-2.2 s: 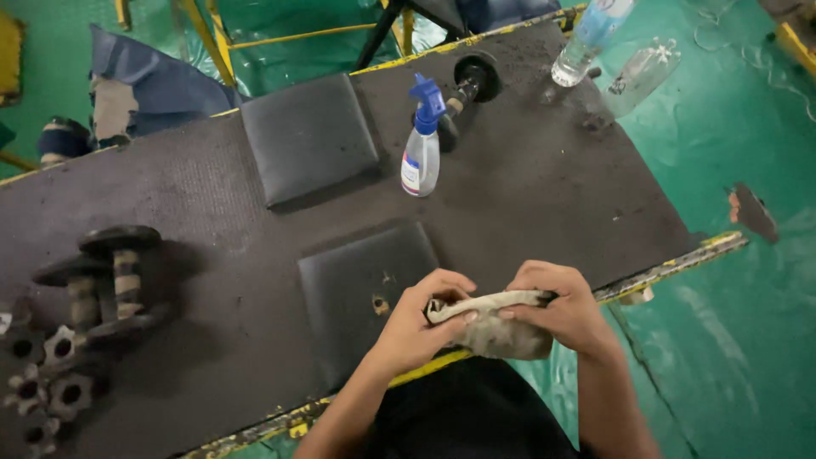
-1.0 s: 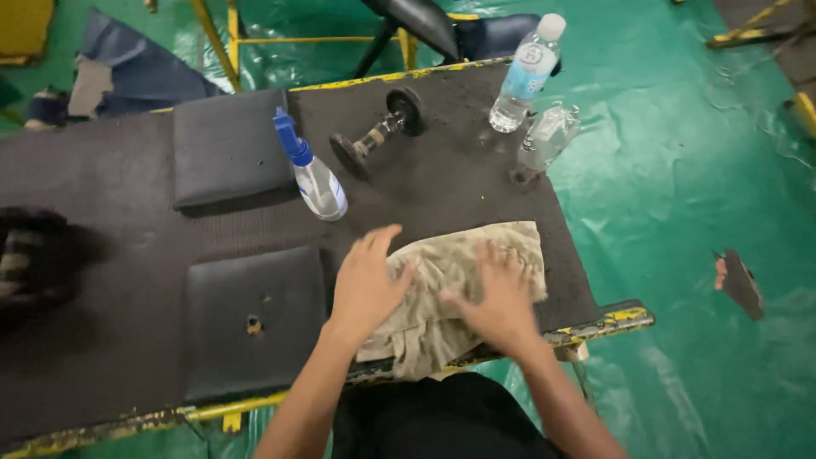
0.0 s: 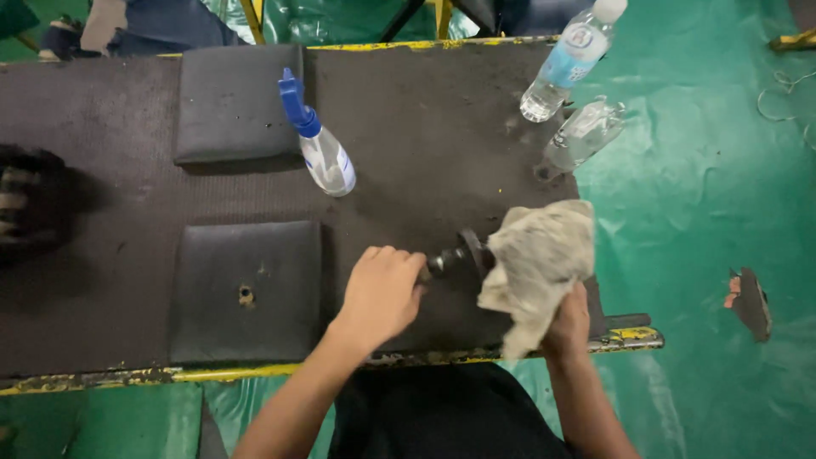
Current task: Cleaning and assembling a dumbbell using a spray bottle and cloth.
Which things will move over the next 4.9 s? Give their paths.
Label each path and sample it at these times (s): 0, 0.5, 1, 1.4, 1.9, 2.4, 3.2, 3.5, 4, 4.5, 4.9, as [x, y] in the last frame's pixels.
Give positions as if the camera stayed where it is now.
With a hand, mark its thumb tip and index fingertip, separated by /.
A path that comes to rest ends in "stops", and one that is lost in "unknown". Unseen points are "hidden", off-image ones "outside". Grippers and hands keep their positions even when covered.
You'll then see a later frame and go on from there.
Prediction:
beige cleaning cloth: [538, 265] [523, 237] [523, 237] [523, 237] [523, 237] [523, 237] [515, 266] [454, 263] [487, 315] [492, 280] [496, 286]
small black dumbbell: [436, 264] [437, 290] [423, 249] [430, 265] [423, 287] [430, 224] [424, 274] [420, 277] [428, 283] [426, 280] [421, 283]
left hand: [421, 286]/[420, 272] [428, 308]/[422, 270] [386, 238]/[374, 211] [408, 282]/[394, 248] [464, 336]/[446, 279] [461, 276]/[448, 210] [449, 285]/[448, 271] [449, 284]/[446, 281] [451, 297]/[448, 283] [431, 326]/[425, 285] [317, 179]/[253, 119]
right hand: [560, 280]/[547, 265] [565, 273]/[587, 243] [465, 251]/[492, 192] [477, 276]/[482, 244] [484, 272]/[480, 238] [519, 263]/[527, 233] [527, 290]/[532, 252] [467, 264]/[468, 234] [496, 341]/[492, 320] [499, 289]/[499, 273] [503, 314]/[510, 296]

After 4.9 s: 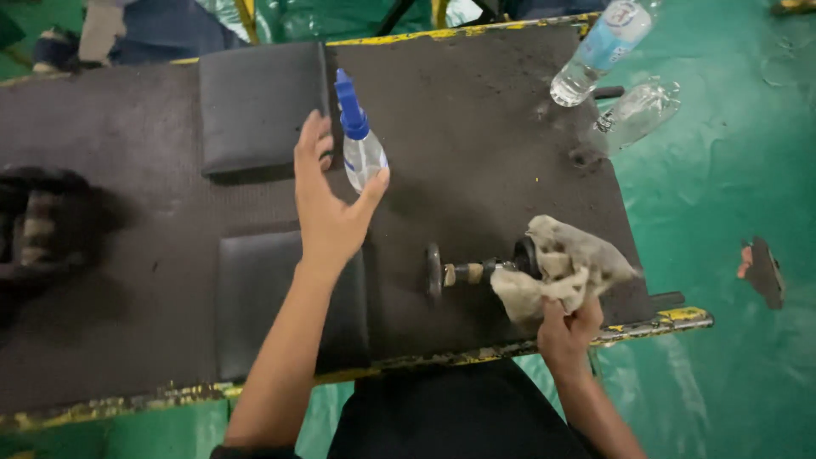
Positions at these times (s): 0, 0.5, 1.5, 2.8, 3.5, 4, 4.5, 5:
beige cleaning cloth: [564, 268] [578, 222] [423, 221] [450, 225] [464, 223] [451, 235] [450, 251] [457, 238]
small black dumbbell: [477, 272] [481, 255] [473, 253] [486, 246] [483, 249] [480, 251] [473, 260] [474, 250]
clear spray bottle with blue nozzle: [362, 148] [421, 254] [371, 150] stops
left hand: [380, 173]/[315, 116] [458, 227]/[469, 190] [389, 153]/[342, 91] [448, 292]/[434, 204] [446, 268]/[445, 229] [437, 266]/[436, 217] [439, 257]/[433, 213] [443, 258]/[438, 218]
right hand: [556, 296]/[562, 278] [587, 221]/[576, 190] [466, 279]/[454, 251] [464, 275]/[465, 261] [468, 305]/[470, 250] [452, 285]/[462, 254] [449, 309]/[457, 264] [461, 295]/[464, 261]

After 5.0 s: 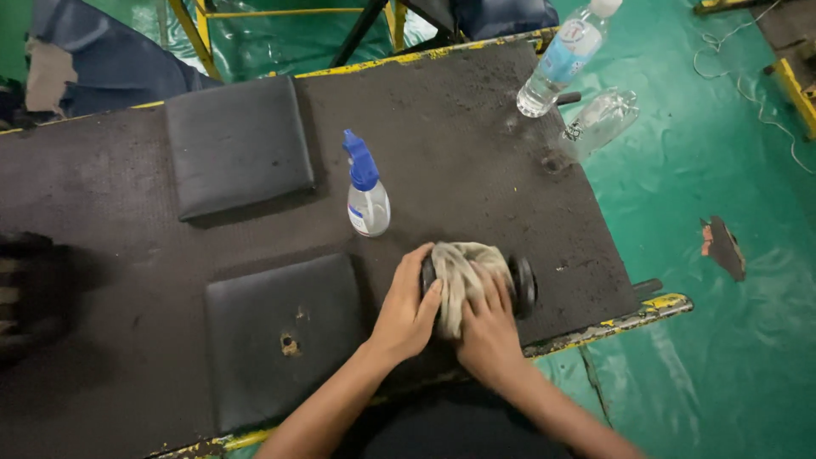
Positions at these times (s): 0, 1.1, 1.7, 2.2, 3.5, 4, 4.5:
beige cleaning cloth: [462, 278] [500, 348] [500, 245] [519, 255] [476, 271] [417, 334] [408, 289]
small black dumbbell: [474, 282] [475, 281] [476, 277] [462, 288] [440, 299] [452, 268] [432, 334]
left hand: [439, 288]/[429, 246] [440, 280]/[430, 247] [447, 283]/[435, 246] [477, 300]/[479, 280] [475, 299]/[477, 277] [455, 292]/[477, 280] [471, 323]/[477, 288]
right hand: [459, 320]/[459, 285] [483, 361]/[479, 337] [530, 249]/[514, 232] [541, 252]/[527, 245] [473, 313]/[463, 251] [423, 375]/[416, 342] [415, 320]/[402, 278]

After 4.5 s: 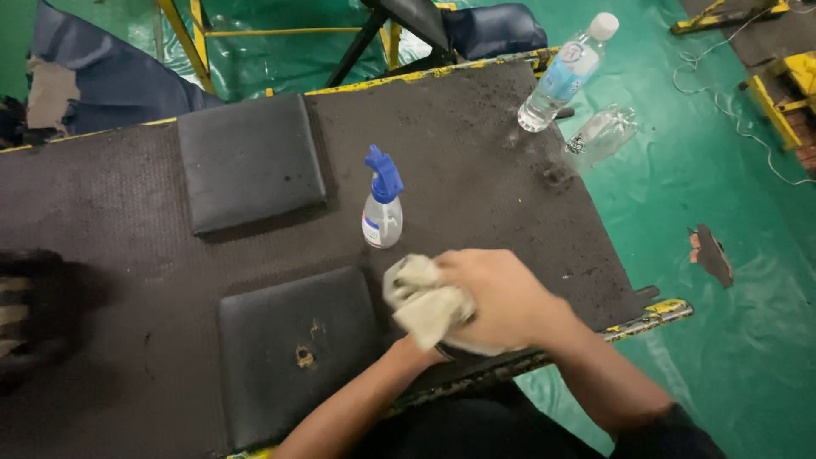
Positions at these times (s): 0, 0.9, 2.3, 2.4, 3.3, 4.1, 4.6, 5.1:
beige cleaning cloth: [428, 303] [423, 332] [521, 314] [513, 353] [436, 296] [477, 280] [527, 284] [528, 252]
small black dumbbell: [446, 347] hidden [457, 315] [448, 299] [466, 342] [457, 323] [477, 298] [486, 293]
left hand: [485, 335]/[489, 300] [487, 333]/[492, 299] [476, 328]/[477, 302] [468, 317]/[474, 296] [477, 327]/[477, 294] [479, 332]/[484, 292] [501, 347]/[497, 287] [533, 316]/[494, 269]
right hand: [438, 333]/[421, 292] [435, 363]/[422, 317] [513, 329]/[512, 297] [519, 356]/[514, 322] [448, 315]/[432, 287] [484, 307]/[462, 264] [504, 306]/[505, 273] [512, 269]/[512, 250]

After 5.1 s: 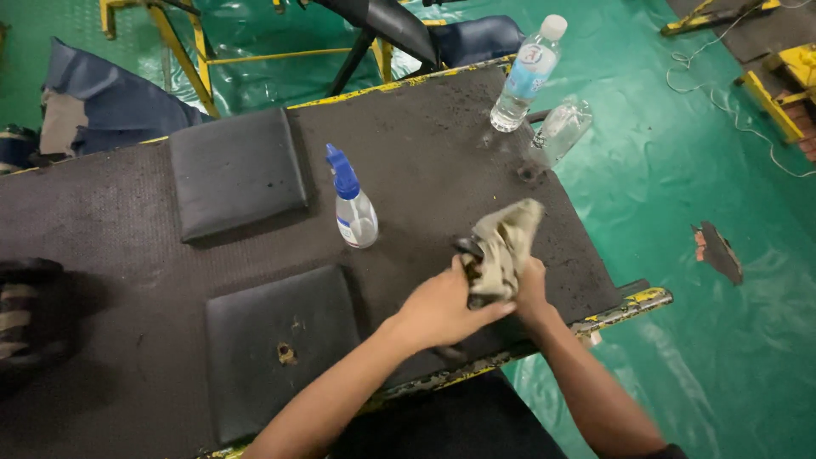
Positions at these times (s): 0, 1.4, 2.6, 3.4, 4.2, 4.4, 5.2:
beige cleaning cloth: [502, 250] [514, 242] [511, 234] stops
black rubber grip strip: hidden [444, 271] [457, 264] [421, 273] [581, 294] [557, 288] [419, 249]
left hand: [500, 308]/[466, 266] [435, 282]/[427, 278] [454, 277]/[459, 249] [432, 289]/[434, 264] [485, 293]/[478, 253] [466, 284]/[471, 265] [431, 281]/[417, 263]
right hand: [489, 267]/[489, 249] [506, 263]/[511, 232] [462, 305]/[446, 288] [453, 305]/[440, 293] [703, 315]/[649, 321] [625, 304]/[593, 310] [460, 301]/[447, 289]

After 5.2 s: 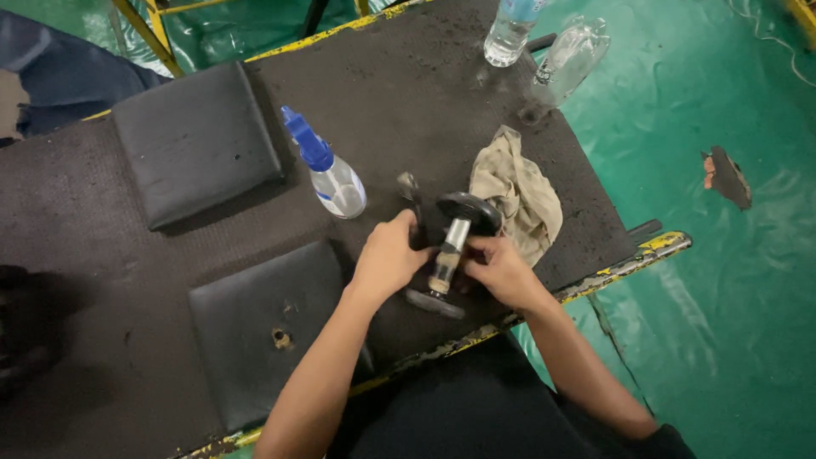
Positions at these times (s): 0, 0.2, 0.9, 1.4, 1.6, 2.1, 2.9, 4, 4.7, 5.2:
small black dumbbell: [450, 255] [451, 254] [451, 254] [450, 258] [446, 265] [447, 265] [447, 263] [443, 259] stops
black rubber grip strip: [414, 214] [410, 217] [412, 231] [480, 254] [448, 243] [412, 237] [405, 223] [483, 258] [425, 229] [418, 234]
left hand: [430, 247]/[414, 229] [431, 242]/[405, 226] [452, 265]/[436, 245] [452, 271]/[445, 248] [450, 271]/[442, 251] [441, 245]/[446, 236] [437, 245]/[442, 264] [446, 251]/[438, 239] [439, 246]/[427, 260] [438, 242]/[423, 256]
right hand: [462, 265]/[447, 252] [460, 264]/[444, 245] [462, 267]/[452, 259] [487, 263]/[496, 274] [456, 253]/[452, 256] [426, 235]/[423, 228] [466, 272]/[436, 227] [484, 274]/[486, 258] [440, 223]/[441, 200] [457, 249]/[441, 252]

